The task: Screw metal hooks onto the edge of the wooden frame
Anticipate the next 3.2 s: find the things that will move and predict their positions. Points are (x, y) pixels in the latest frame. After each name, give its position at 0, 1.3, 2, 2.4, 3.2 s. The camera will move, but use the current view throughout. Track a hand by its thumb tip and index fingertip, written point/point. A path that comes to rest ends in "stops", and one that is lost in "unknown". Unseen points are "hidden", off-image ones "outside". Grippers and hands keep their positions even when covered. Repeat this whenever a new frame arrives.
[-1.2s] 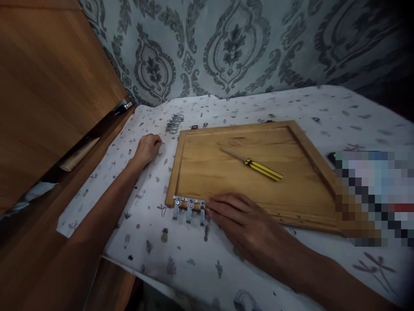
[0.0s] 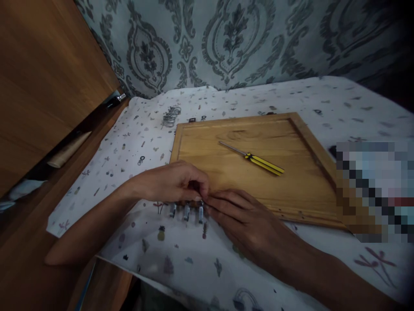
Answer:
left hand: (230, 201)/(231, 205) (233, 199)/(229, 200) (238, 234)/(230, 202) stops
right hand: (251, 219)/(233, 213) (249, 218)/(234, 213) (250, 221)/(234, 214) (251, 221)/(235, 213) (289, 173)/(281, 169)

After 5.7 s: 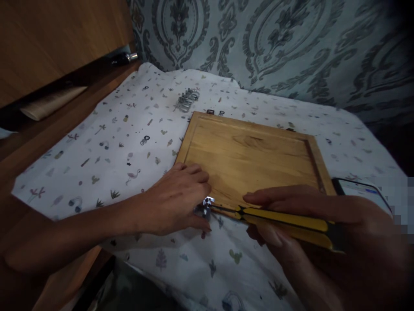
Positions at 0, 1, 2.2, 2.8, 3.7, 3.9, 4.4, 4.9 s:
yellow and black screwdriver: hidden (263, 207) (248, 199) (252, 204) (266, 196) stops

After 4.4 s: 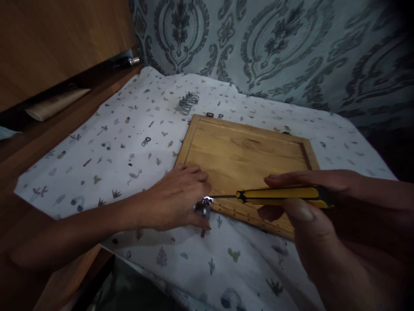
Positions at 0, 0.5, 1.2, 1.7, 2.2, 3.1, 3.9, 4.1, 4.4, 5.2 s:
yellow and black screwdriver: (267, 197) (266, 198) (265, 199) (260, 198) (253, 191) (247, 186) (247, 186) (243, 184) (270, 188) (258, 195)
right hand: (301, 198)/(315, 179) (305, 199)/(320, 180) (302, 203)/(312, 182) (307, 198)/(307, 175) (289, 190)/(304, 176) (276, 186)/(291, 173) (265, 190)/(281, 177) (275, 190)/(272, 169) (303, 185)/(294, 179) (276, 196)/(285, 194)

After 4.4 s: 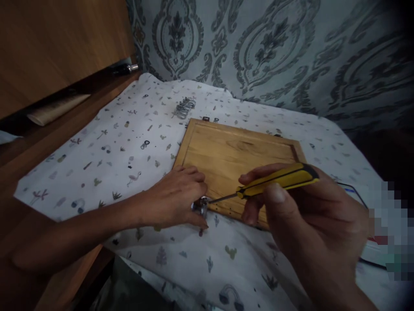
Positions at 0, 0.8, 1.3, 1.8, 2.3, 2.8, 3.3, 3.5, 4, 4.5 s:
yellow and black screwdriver: (262, 187) (252, 193) (243, 195) (242, 192) (245, 194) (258, 196) (254, 192) (251, 192) (246, 193) (242, 191)
right hand: (291, 183)/(283, 177) (268, 193)/(276, 191) (263, 199)/(264, 186) (261, 199)/(263, 181) (263, 201)/(268, 176) (269, 194)/(282, 189) (270, 192)/(279, 188) (265, 193)/(275, 188) (269, 198)/(271, 185) (268, 197)/(267, 177)

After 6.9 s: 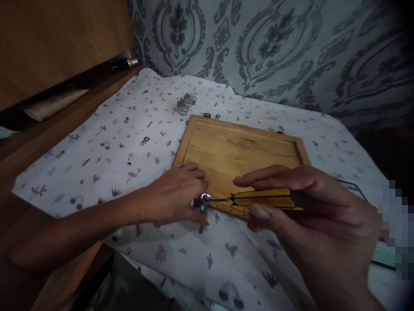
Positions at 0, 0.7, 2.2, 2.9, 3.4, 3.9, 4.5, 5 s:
yellow and black screwdriver: (254, 199) (244, 194) hidden (249, 195) (246, 194) (245, 193) (244, 190) (249, 192)
right hand: (269, 200)/(286, 193) (270, 201)/(282, 181) unknown

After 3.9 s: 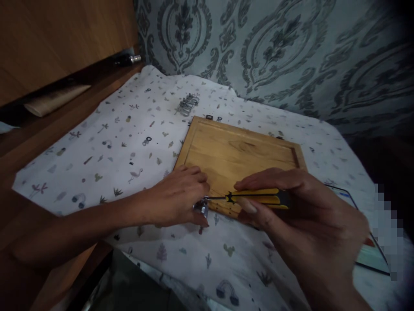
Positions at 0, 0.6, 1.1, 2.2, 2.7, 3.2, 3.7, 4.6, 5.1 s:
yellow and black screwdriver: (249, 199) (247, 196) (252, 198) (251, 202) (253, 204) (271, 209) (262, 206) (253, 212) (252, 217)
right hand: (265, 197)/(279, 194) (263, 200)/(271, 186) (275, 204)/(279, 190) (269, 207)/(275, 196) (269, 205)/(276, 196) (290, 202)/(298, 196) (280, 205)/(288, 195) (271, 224)/(277, 195) (266, 222)/(273, 209)

